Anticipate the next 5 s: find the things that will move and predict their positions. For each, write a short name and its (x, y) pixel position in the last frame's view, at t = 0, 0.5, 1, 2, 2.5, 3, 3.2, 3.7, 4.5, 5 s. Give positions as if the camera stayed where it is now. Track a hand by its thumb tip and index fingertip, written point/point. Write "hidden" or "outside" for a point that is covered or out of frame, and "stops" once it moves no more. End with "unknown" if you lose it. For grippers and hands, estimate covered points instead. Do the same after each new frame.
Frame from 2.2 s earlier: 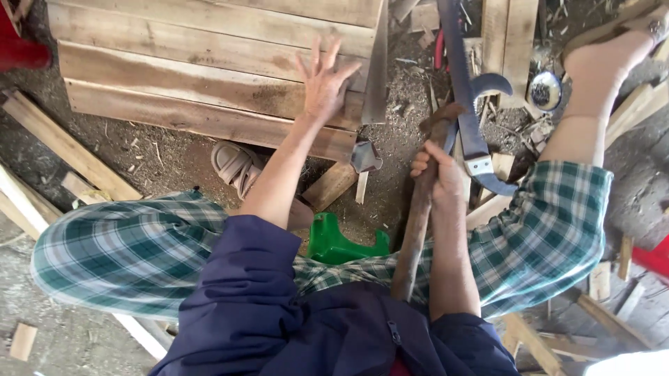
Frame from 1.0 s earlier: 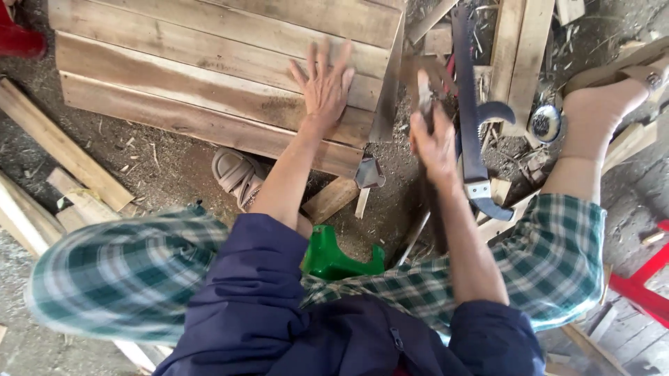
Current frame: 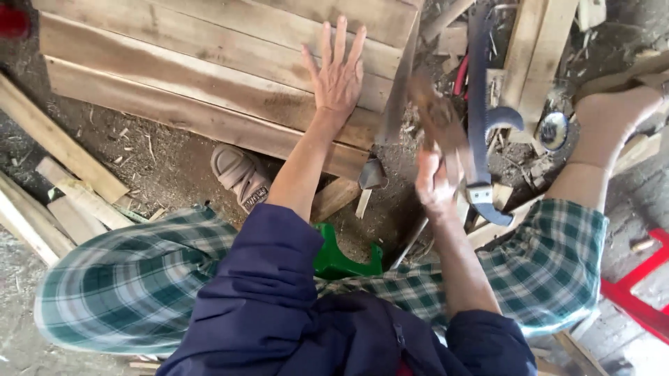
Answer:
claw hammer with wooden handle: (439, 151) (411, 127) (426, 121) (430, 138) (415, 123) (448, 161) (440, 164) (413, 153) (453, 153) (404, 129)
left hand: (359, 59)/(363, 26) (359, 59)/(364, 25) (355, 61)/(365, 24) (355, 55)/(363, 21) (354, 58)/(362, 24) (385, 84)/(369, 29) (381, 84)/(367, 30) (367, 67)/(369, 35) (361, 69)/(372, 41) (361, 69)/(371, 39)
right hand: (423, 145)/(425, 121) (407, 129)/(409, 111) (418, 117)/(426, 105) (440, 138)/(434, 122) (408, 117)/(416, 111) (453, 144)/(440, 148) (441, 147)/(431, 151) (410, 138)/(407, 134) (434, 147)/(431, 143) (405, 133)/(414, 121)

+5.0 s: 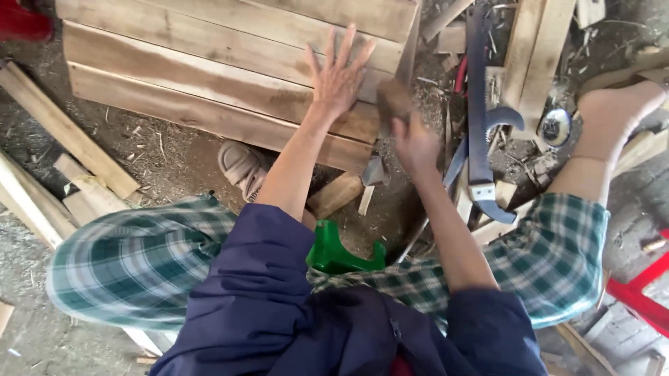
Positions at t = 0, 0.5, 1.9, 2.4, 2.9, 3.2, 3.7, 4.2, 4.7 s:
claw hammer with wooden handle: (406, 125) (445, 155) (433, 151) (424, 164) stops
large wooden slat panel: (235, 63) (230, 60) (249, 39) (238, 46) (236, 51) (232, 43) (234, 46) (243, 53) (251, 47)
left hand: (364, 72)/(373, 43) (360, 77)/(367, 49) (303, 128)/(310, 124) (296, 124)/(307, 125) (286, 127)/(296, 129) (284, 123)/(292, 124) (329, 134)/(326, 134) (336, 140)/(334, 143) (338, 143)/(337, 144)
right hand: (407, 129)/(415, 117) (453, 132)/(446, 138) (424, 151)/(435, 143) (419, 154)/(417, 158) (427, 150)/(426, 146) (412, 146)/(408, 145) (362, 150)/(360, 150) (373, 134)/(371, 134) (374, 115)/(376, 121)

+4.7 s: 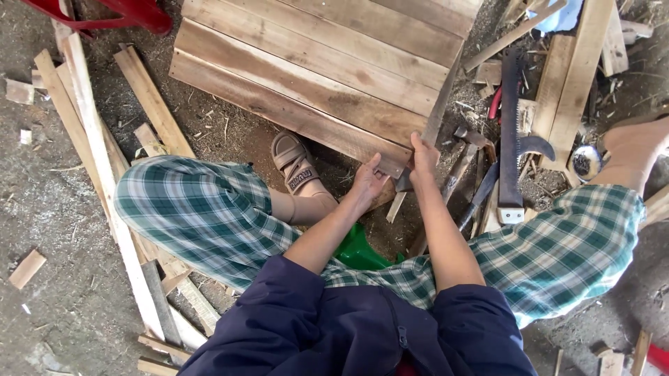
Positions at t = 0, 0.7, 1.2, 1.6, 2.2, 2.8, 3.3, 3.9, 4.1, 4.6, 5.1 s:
large wooden slat panel: (322, 61) (324, 57) (335, 34) (329, 35) (322, 36) stops
left hand: (377, 151)/(376, 154) (348, 122)/(360, 124) (326, 106)/(349, 102) (324, 110)/(344, 105) (307, 107)/(334, 97) (302, 105)/(331, 94) (310, 107)/(337, 97) (333, 108)/(354, 102) (332, 106)/(353, 98) stops
right hand: (414, 130)/(414, 137) (420, 129)/(421, 136) (453, 125)/(435, 111) (446, 134)/(437, 114) (442, 138)/(426, 111) (428, 146)/(420, 122) (443, 140)/(423, 129) (458, 128)/(435, 127) (454, 140)/(433, 142) (448, 143)/(427, 143) (449, 143)/(430, 144)

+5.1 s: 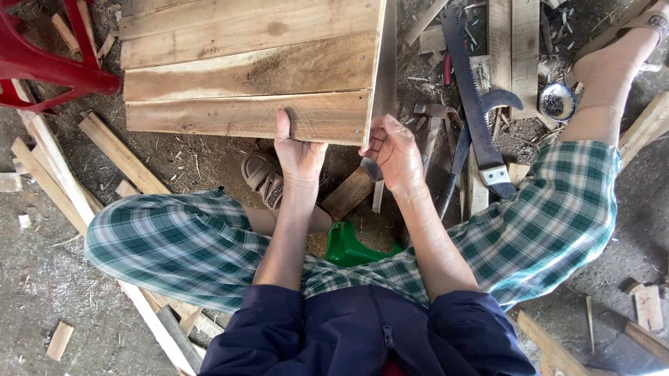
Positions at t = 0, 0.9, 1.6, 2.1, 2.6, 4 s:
large wooden slat panel: (251, 52) (227, 42) (135, 34) (143, 38) (149, 39) (260, 54)
left hand: (278, 116)/(296, 104) (235, 83)/(258, 62) (134, 9)/outside (143, 12)/outside (153, 25)/outside (326, 113)/(338, 114)
right hand: (389, 119)/(373, 125) (338, 109)/(352, 81) (289, 86)/(279, 46) (295, 89)/(286, 54) (285, 98)/(275, 26) (386, 129)/(393, 122)

